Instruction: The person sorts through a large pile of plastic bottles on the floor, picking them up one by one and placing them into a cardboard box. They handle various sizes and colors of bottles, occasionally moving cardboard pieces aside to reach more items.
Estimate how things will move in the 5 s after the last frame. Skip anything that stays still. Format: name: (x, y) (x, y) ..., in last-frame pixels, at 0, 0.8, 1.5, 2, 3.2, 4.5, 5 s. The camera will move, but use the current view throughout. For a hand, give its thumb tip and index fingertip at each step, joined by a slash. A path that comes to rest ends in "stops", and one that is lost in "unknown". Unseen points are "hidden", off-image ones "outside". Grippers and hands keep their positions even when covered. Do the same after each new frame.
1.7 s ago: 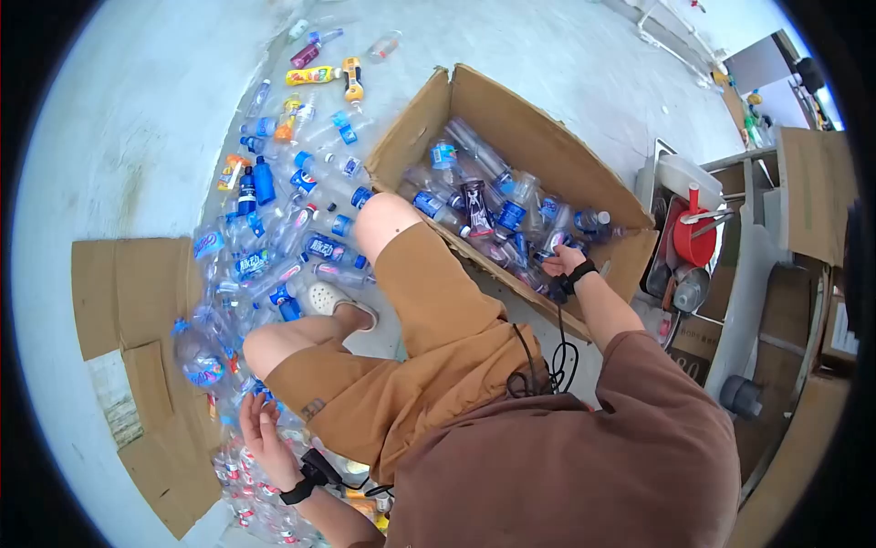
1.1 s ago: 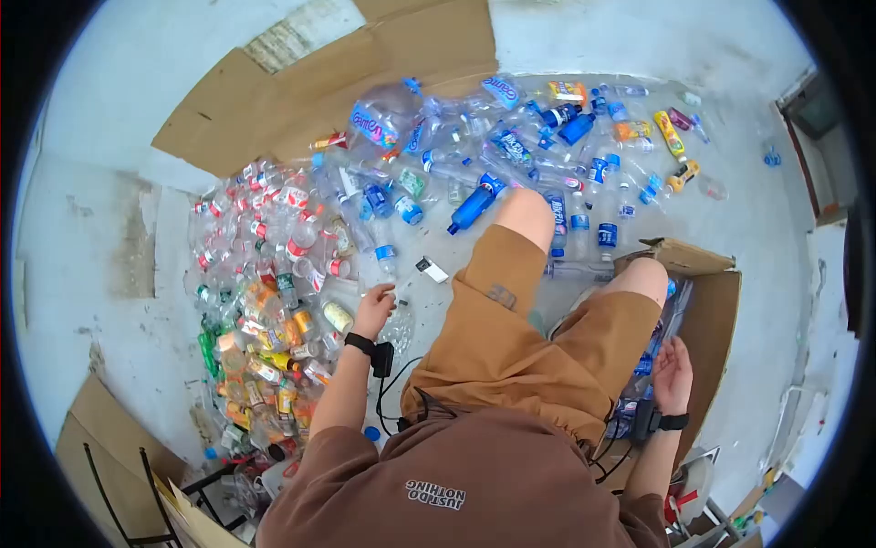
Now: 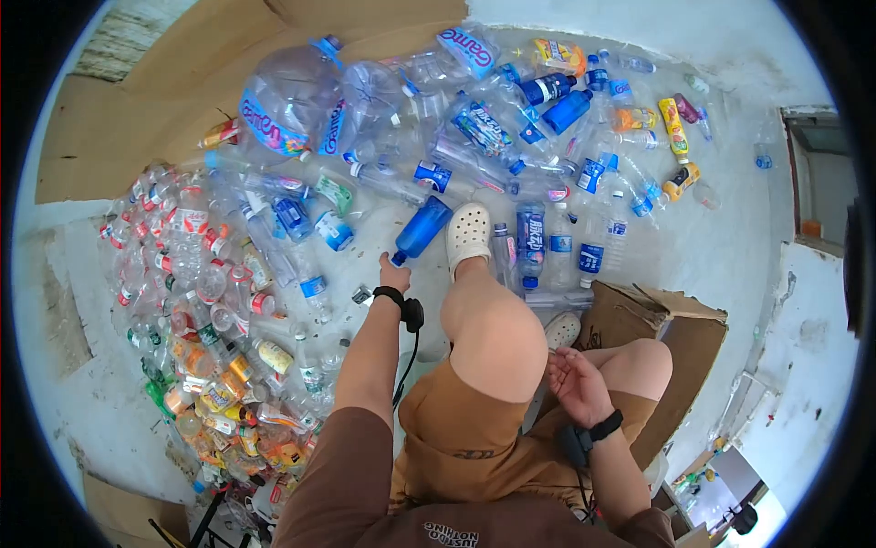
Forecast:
dark blue plastic bottle: (423, 227) (407, 295) (711, 479) (626, 443) (593, 439) hidden hidden
frosted bottle with light blue neck and label: (328, 226) (328, 226) (328, 226) (328, 226) (328, 226) (327, 226) (345, 254)
left hand: (409, 271)/(387, 255) (353, 335)/(340, 313) (606, 519)/(648, 518) (434, 466)/(444, 443) (403, 453)/(408, 435) (350, 253)/(337, 232) (369, 274)/(362, 263)
right hand: (570, 355)/(562, 350) (593, 416)/(588, 396) (671, 496)/(679, 478) (617, 439)/(611, 429) (565, 442)/(567, 431) (591, 369)/(581, 375) (576, 366)/(569, 364)

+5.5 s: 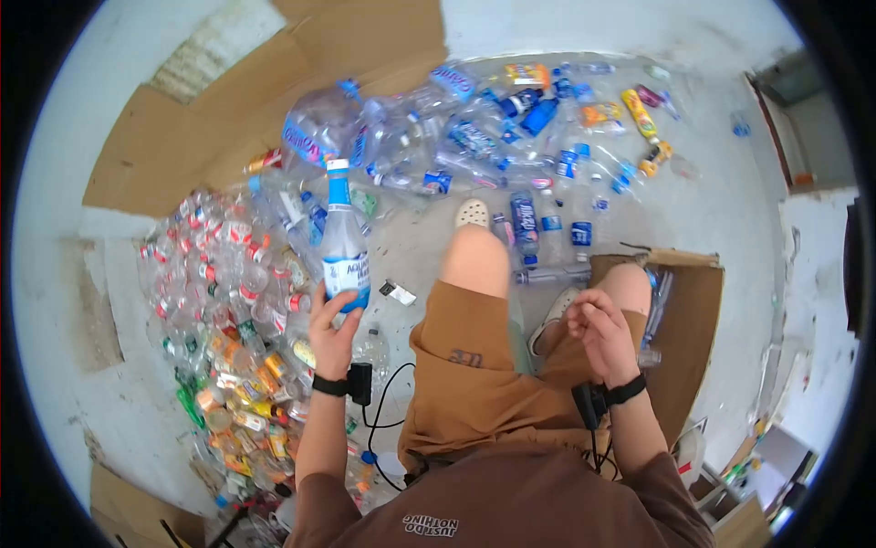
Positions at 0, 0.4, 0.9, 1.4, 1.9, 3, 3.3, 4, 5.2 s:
frosted bottle with light blue neck and label: (344, 247) (610, 388) (691, 357) (652, 390) (654, 366) stops
clear bottle with blue label band: (341, 272) (341, 272) (341, 272) (341, 272) (341, 272) (341, 272) (341, 272) (341, 272) (452, 219)
left hand: (363, 316)/(357, 297) (522, 405)/(547, 408) (550, 371)/(570, 353) (493, 347)/(513, 326) (478, 351)/(499, 326) (393, 302)/(399, 277) (352, 315)/(346, 299) (368, 321)/(362, 305) (432, 355)/(450, 338)
right hand: (590, 307)/(582, 301) (678, 396)/(678, 351) (689, 400)/(687, 397) (644, 411)/(643, 411) (653, 392)/(653, 390) (667, 371)/(660, 360) (671, 355)/(663, 338) (549, 284)/(541, 279) (572, 372)/(556, 339)

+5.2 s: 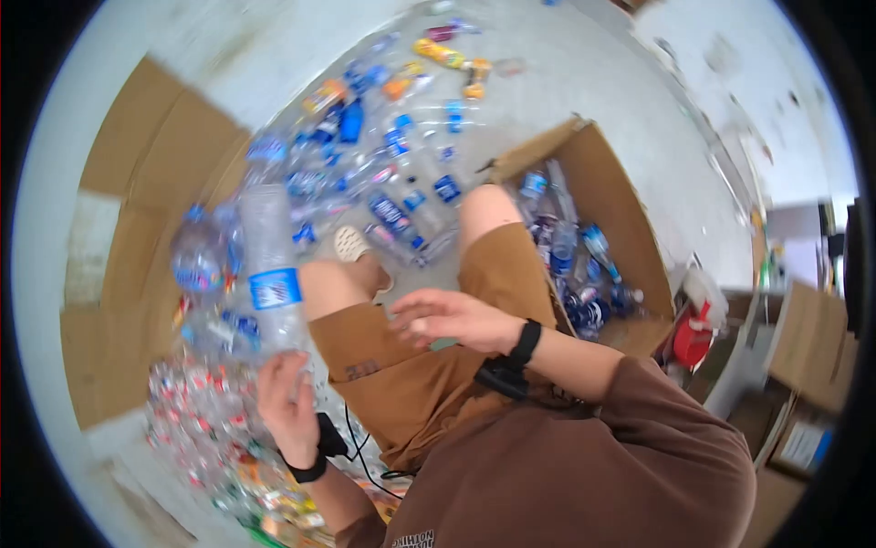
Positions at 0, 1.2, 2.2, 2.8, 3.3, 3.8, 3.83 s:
clear bottle with blue label band: (272, 271) (586, 252) hidden hidden hidden hidden hidden
large Ganten water jug: (238, 235) (238, 235) (238, 235) (238, 235) (232, 238) (237, 286) (243, 284)
left hand: (303, 380)/(302, 360) (322, 389)/(307, 358) (305, 349)/(294, 336) (254, 236)/(241, 247) (231, 256)/(231, 261) (234, 341)/(235, 328) (237, 348)/(234, 333)
right hand: (421, 326)/(397, 306) (589, 282)/(609, 267) (509, 226)/(499, 221) (426, 240)/(421, 236) (429, 252)/(423, 246) (446, 266)/(432, 260) (445, 269)/(430, 262)

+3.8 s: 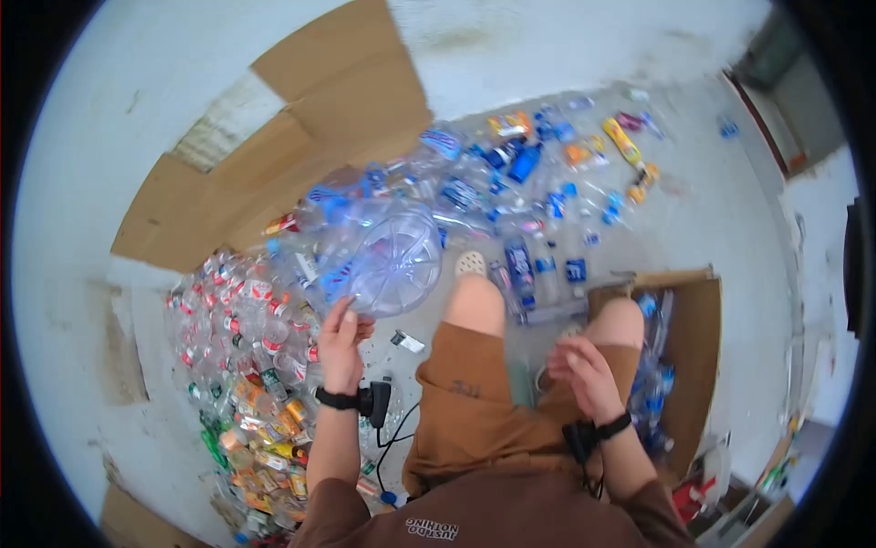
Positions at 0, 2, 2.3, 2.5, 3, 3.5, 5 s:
large Ganten water jug: (385, 260) (641, 320) (648, 319) (649, 322) (659, 320) stops
large Ganten water jug: (328, 203) (328, 203) (328, 203) (328, 203) (328, 203) (334, 203) (672, 320)
left hand: (351, 314)/(353, 297) (418, 373)/(416, 333) (420, 365)/(417, 326) (403, 353)/(398, 317) (380, 290)/(371, 270) (356, 217)/(367, 227) (593, 335)/(611, 318)
right hand: (572, 356)/(561, 342) (633, 342)/(646, 339) (653, 342)/(664, 354) (663, 350)/(668, 360) (636, 312)/(629, 303) (561, 314)/(554, 309) (689, 420)/(685, 389)

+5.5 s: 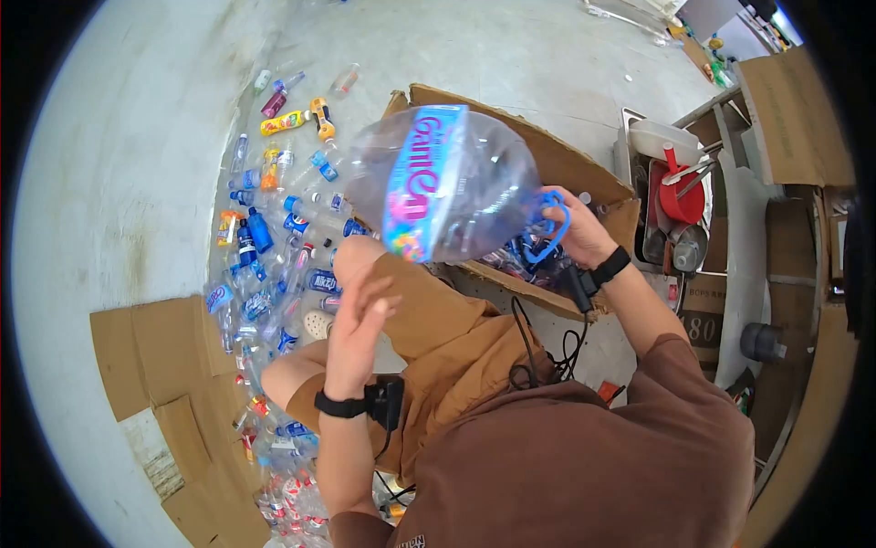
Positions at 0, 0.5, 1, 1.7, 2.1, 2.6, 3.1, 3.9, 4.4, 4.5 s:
large Ganten water jug: (445, 185) (523, 233) (522, 227) (522, 225) (527, 227) (536, 220) stops
clear bottle with pink label: hidden hidden hidden hidden hidden (293, 413) (293, 413) (290, 416) (233, 400) (259, 364)
left hand: (380, 301)/(375, 270) (277, 390)/(272, 366) (280, 399)/(274, 378) (267, 416)/(258, 397) (281, 463)/(274, 456) (354, 440)/(353, 438) (334, 406)/(328, 404) (307, 412)/(297, 413) (262, 448)/(253, 440) (288, 434)/(279, 424)
right hand: (546, 211)/(537, 194) (587, 254)/(583, 240) (562, 224)/(575, 199) (532, 249)/(527, 217) (538, 236)/(534, 204) (428, 213)/(425, 203) (294, 323)/(293, 319) (312, 330)/(308, 326) (310, 366)/(302, 358) (308, 383)/(298, 371)

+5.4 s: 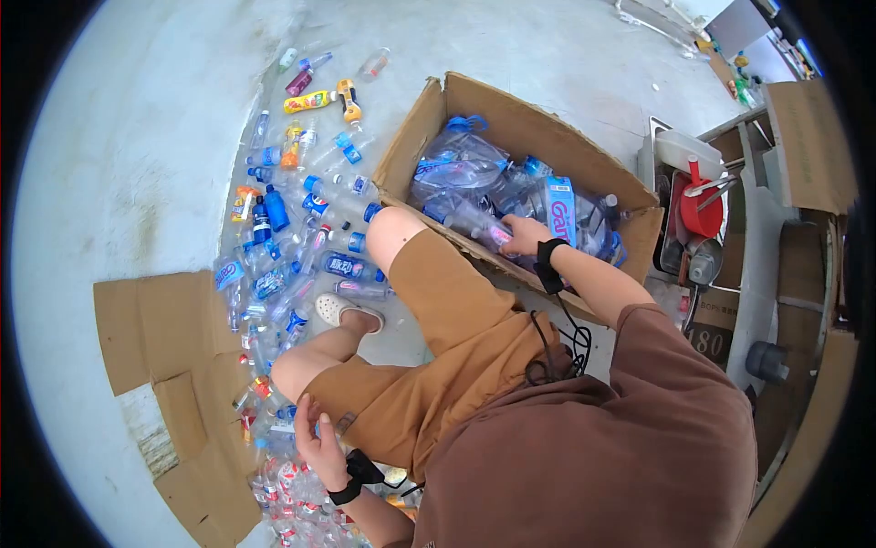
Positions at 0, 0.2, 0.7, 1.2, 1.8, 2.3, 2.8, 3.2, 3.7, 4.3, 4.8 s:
clear bottle with pink label: (472, 222) (463, 224) (476, 234) hidden hidden hidden hidden hidden (446, 216) hidden hidden
clear bottle with white cap: (287, 349) (287, 349) (287, 349) (287, 349) (287, 349) (285, 352) (263, 374) (285, 378) (429, 318) (445, 207) (453, 214)
left hand: (323, 418)/(307, 398) (322, 418)/(306, 399) (321, 423)/(306, 406) (309, 443)/(298, 434) (310, 383)/(305, 375) (292, 330)/(282, 334) (279, 385)/(270, 380) (302, 438)/(284, 419) (398, 395)/(408, 368) (321, 405)/(305, 383) (313, 406)/(297, 387)
right hand: (504, 251)/(507, 222) (499, 251)/(500, 228) (496, 248)/(499, 242) (494, 234)/(489, 222) (367, 246)/(366, 250) (346, 251)/(346, 250) (352, 264)/(349, 263) (331, 332)/(317, 309) (492, 277)/(471, 256) (478, 217)/(482, 211) (486, 232)/(492, 220)

